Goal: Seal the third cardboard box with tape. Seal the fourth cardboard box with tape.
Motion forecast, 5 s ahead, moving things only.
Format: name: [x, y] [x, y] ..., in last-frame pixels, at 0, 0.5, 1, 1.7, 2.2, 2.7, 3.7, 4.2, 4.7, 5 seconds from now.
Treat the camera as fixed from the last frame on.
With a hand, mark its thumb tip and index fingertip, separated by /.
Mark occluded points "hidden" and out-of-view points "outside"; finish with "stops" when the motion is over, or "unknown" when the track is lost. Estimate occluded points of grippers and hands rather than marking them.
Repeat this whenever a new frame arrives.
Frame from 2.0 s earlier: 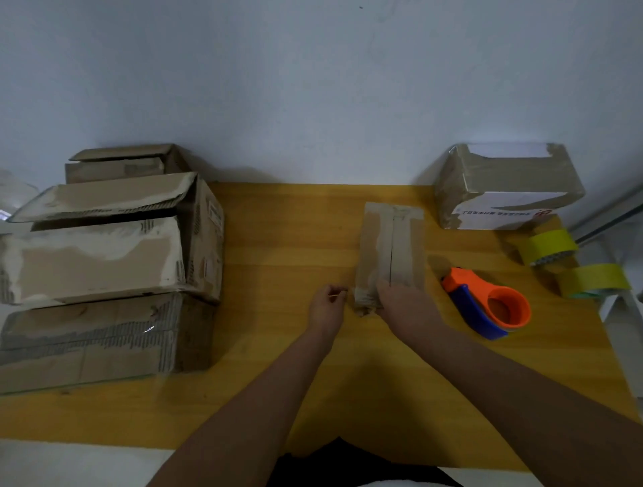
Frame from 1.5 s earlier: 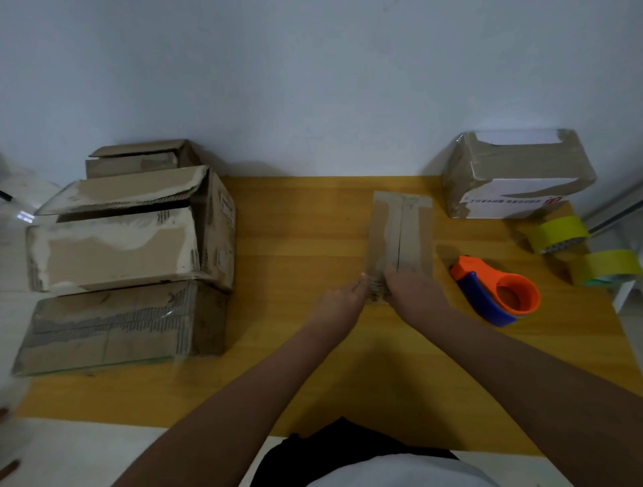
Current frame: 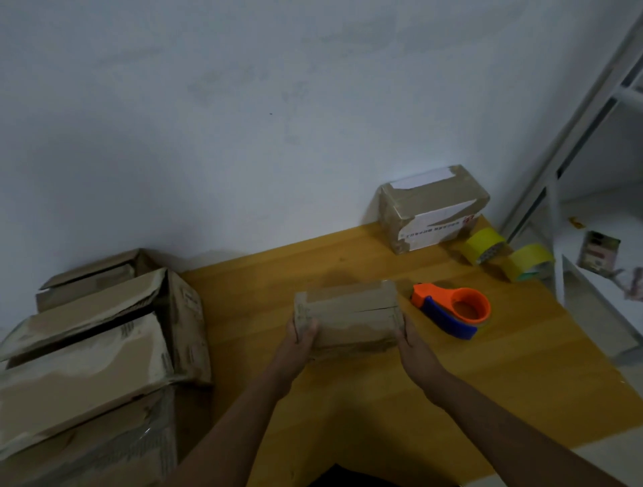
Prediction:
small taped cardboard box: [349, 318] [338, 318] [377, 216] [436, 157] [439, 162] stops
large cardboard box with torn flaps: [100, 356] [100, 356] [100, 356] [100, 356] [100, 356] [130, 341] [260, 296] [274, 291] [334, 288] [340, 300]
left hand: [318, 321]/[303, 309] [322, 339]/[294, 309] [365, 248]/[328, 217] [433, 169]/[411, 139] [336, 259]/[335, 248] [97, 372]/[80, 349] [195, 355]/[192, 324] [203, 337]/[174, 313] [260, 330]/[237, 297] [267, 334]/[249, 297]
right hand: [394, 325]/[404, 311] [389, 324]/[391, 314] [465, 217]/[470, 199] [470, 212]/[465, 208] [382, 266]/[379, 259] [178, 345]/[183, 335] [303, 312]/[305, 309] [325, 322]/[333, 314] [384, 320]/[406, 309] [413, 324]/[423, 324]

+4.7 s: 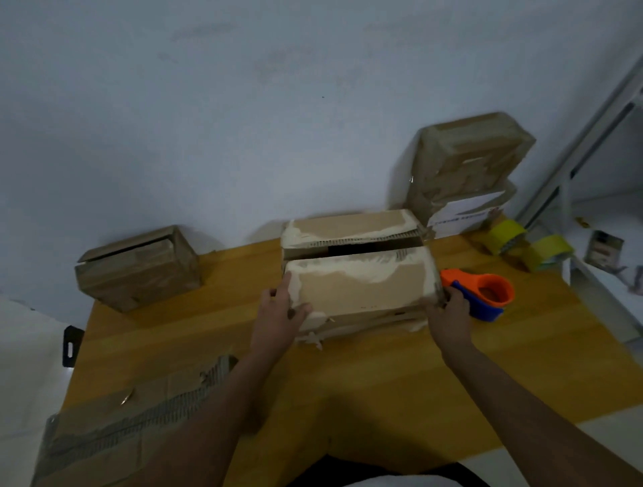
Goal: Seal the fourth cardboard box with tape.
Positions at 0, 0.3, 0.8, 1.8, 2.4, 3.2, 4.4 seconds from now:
large cardboard box with torn flaps: [359, 273] [367, 285] [368, 287] [379, 288] [378, 287] [381, 282] [387, 290]
orange and blue tape dispenser: [478, 293] [478, 293] [478, 293] [478, 293] [478, 293] [479, 289] [409, 259]
left hand: [308, 301]/[284, 270] [316, 305]/[299, 270] [325, 293]/[312, 270] [400, 335]/[371, 277] [398, 333]/[364, 274] [402, 333]/[365, 276] [351, 255]/[365, 263]
right hand: [424, 297]/[443, 288] [452, 301]/[460, 302] [436, 282]/[436, 253] [403, 244]/[395, 219] [404, 245]/[391, 221] [475, 302]/[482, 298] [419, 232]/[424, 259]

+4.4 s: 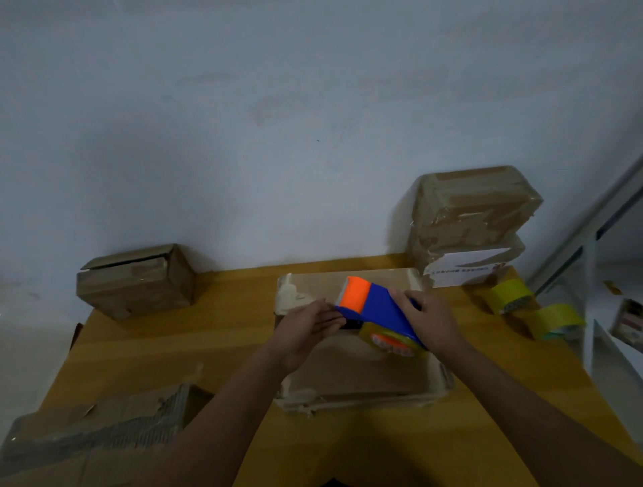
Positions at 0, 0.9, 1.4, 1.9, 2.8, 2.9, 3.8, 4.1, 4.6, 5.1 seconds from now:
orange and blue tape dispenser: [380, 314] [388, 328] [388, 292] [364, 308] [383, 289] [379, 290] [352, 306] [345, 309] [335, 307] [335, 310]
left hand: [324, 300]/[337, 310] [340, 299]/[349, 297] [324, 274]/[332, 258] [317, 292]/[325, 279] [263, 273]/[256, 264] [262, 277]/[256, 269] [250, 311]/[240, 306] [246, 319]/[236, 311] [248, 322]/[238, 314] [277, 334]/[263, 326]
right hand: [389, 288]/[398, 316] [386, 306]/[389, 333] [382, 273]/[376, 287] [359, 293]/[355, 303] [365, 279]/[376, 292] [358, 282]/[369, 292] [337, 291]/[360, 302] [330, 295]/[354, 306] [324, 291]/[341, 301] [325, 291]/[347, 305]

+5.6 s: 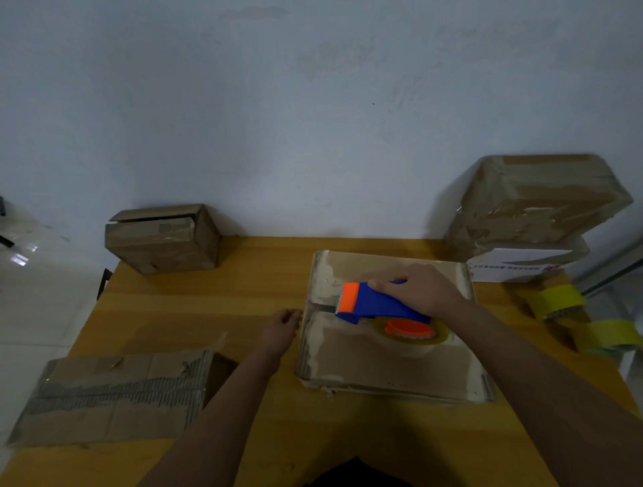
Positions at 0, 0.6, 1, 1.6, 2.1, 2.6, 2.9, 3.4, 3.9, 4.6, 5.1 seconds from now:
large cardboard box with torn flaps: [394, 326] [390, 330] [359, 305] [369, 303] [368, 293] [362, 290] [363, 289] [363, 284] [364, 277] [369, 276] [370, 274]
orange and blue tape dispenser: [389, 311] [387, 310] [370, 280] [376, 276] [368, 266] [358, 263] [358, 264] [358, 258] [372, 288] [402, 346] [407, 346]
left hand: [300, 311]/[299, 312] [325, 344]/[308, 308] [297, 270]/[274, 254] [336, 330]/[305, 301] [339, 307]/[307, 284] [353, 356]/[317, 302] [354, 355]/[314, 301] [370, 349]/[321, 288] [367, 329]/[322, 285] stops
right hand: [369, 278]/[378, 289] [392, 283]/[389, 288] [387, 268]/[384, 275] [401, 265]/[401, 268] [383, 263]/[378, 278] [368, 261]/[369, 278] [369, 230]/[353, 258] [358, 235]/[349, 255] [368, 268]/[365, 292] [401, 339]/[401, 339] [407, 343]/[409, 338]

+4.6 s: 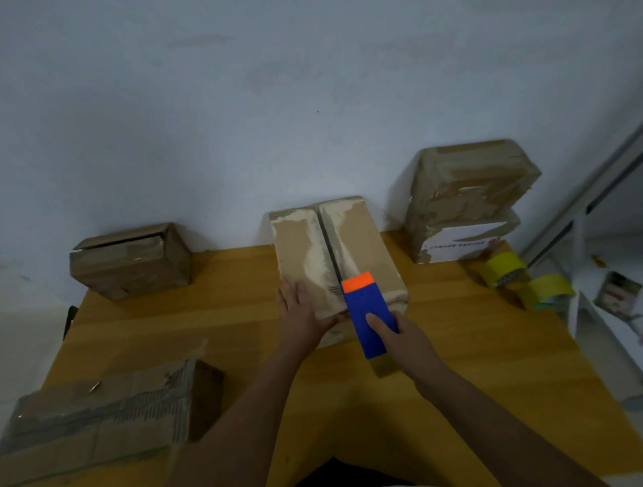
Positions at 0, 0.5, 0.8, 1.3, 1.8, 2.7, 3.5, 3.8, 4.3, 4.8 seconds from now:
orange and blue tape dispenser: [370, 319] [373, 317] [372, 314] [363, 325] [364, 333] [373, 376] [371, 377] [369, 365] [387, 371] [404, 368]
left hand: [343, 313]/[295, 278] [343, 312]/[296, 276] [342, 314]/[296, 275] [335, 315]/[312, 279] [335, 315]/[313, 280] [337, 313]/[311, 280] [336, 320]/[312, 282] [328, 313]/[317, 275] [370, 321]/[371, 289] [373, 325]/[368, 294]
right hand: [367, 312]/[369, 315] [372, 313]/[374, 310] [371, 311]/[375, 310] [361, 325]/[361, 319] [366, 336]/[371, 327] [376, 377]/[375, 383] [373, 378]/[376, 385] [370, 368]/[371, 372] [389, 371]/[403, 362] [410, 366]/[411, 362]

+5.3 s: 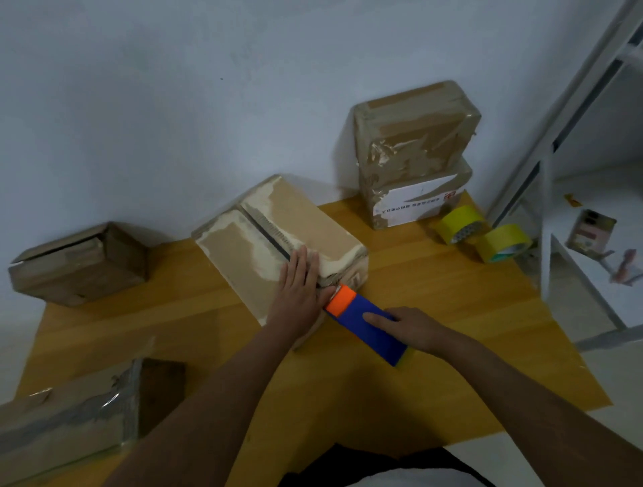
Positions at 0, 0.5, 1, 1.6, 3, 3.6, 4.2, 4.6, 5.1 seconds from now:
large cardboard box with torn flaps: [281, 253] [277, 254] [278, 253] [280, 254] [280, 248] [284, 247] [290, 260] [290, 265] [295, 271]
orange and blue tape dispenser: [367, 323] [357, 334] [367, 338] [385, 358] [423, 296] [411, 303] [411, 303] [412, 301] [401, 323]
left hand: [332, 287]/[311, 253] [331, 287]/[301, 255] [333, 288]/[302, 255] [339, 292]/[308, 256] [332, 284]/[309, 256] [330, 277]/[313, 252] [316, 329]/[311, 281] [287, 334]/[261, 285] [278, 336]/[263, 291]
right hand: [363, 316]/[384, 337] [355, 324]/[371, 346] [367, 335]/[384, 350] [384, 347]/[408, 369] [419, 300]/[445, 303] [325, 301]/[317, 302] [379, 332]/[369, 323] [386, 315]/[413, 315] [408, 335]/[414, 343]

